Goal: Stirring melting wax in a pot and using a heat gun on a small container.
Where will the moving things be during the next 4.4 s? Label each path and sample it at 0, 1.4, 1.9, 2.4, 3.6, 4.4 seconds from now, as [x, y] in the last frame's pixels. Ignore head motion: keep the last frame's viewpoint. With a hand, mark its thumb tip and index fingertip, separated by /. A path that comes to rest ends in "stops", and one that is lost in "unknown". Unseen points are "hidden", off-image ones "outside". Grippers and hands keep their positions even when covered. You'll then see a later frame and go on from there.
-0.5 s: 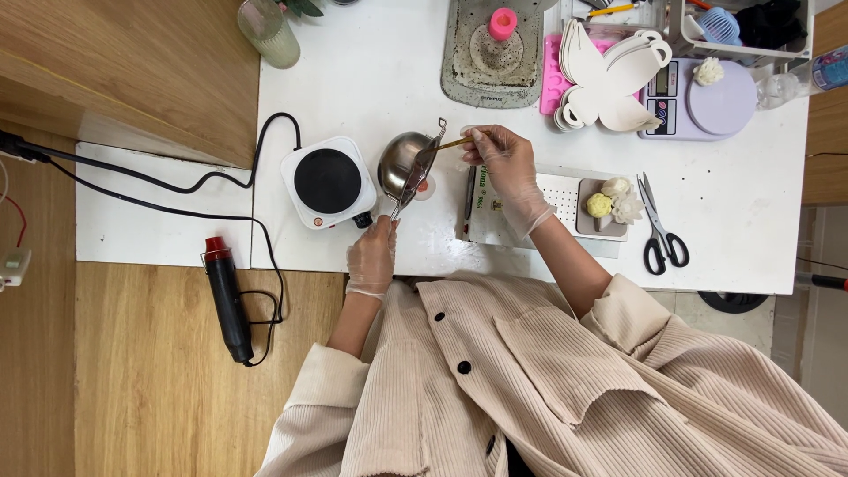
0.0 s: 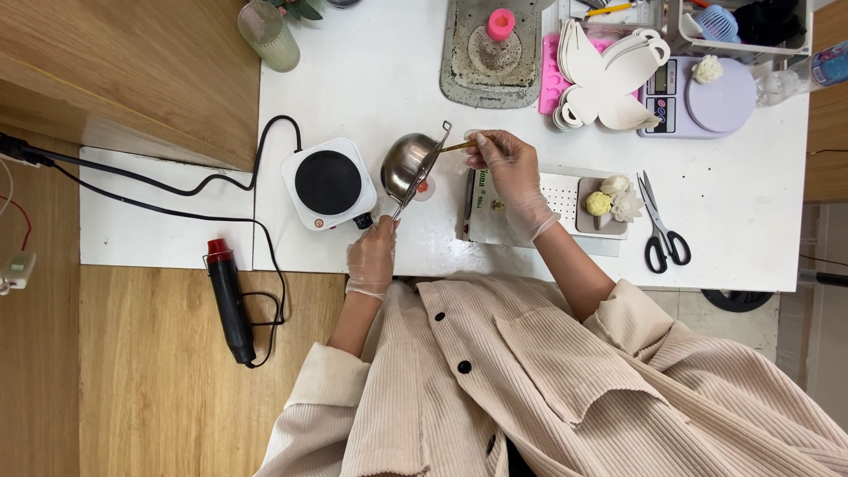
small stainless steel melting pot: [409, 166] [417, 165] [416, 165] [416, 164] [415, 164] [390, 167]
thin gold stirring spoon: [457, 147] [463, 150] [460, 150] [458, 164] [458, 168] [442, 153]
right hand: [479, 138]/[468, 137] [475, 151]/[474, 150] [467, 155]/[463, 145] [485, 162]/[477, 159] [484, 166]/[481, 161] [471, 171]/[468, 173]

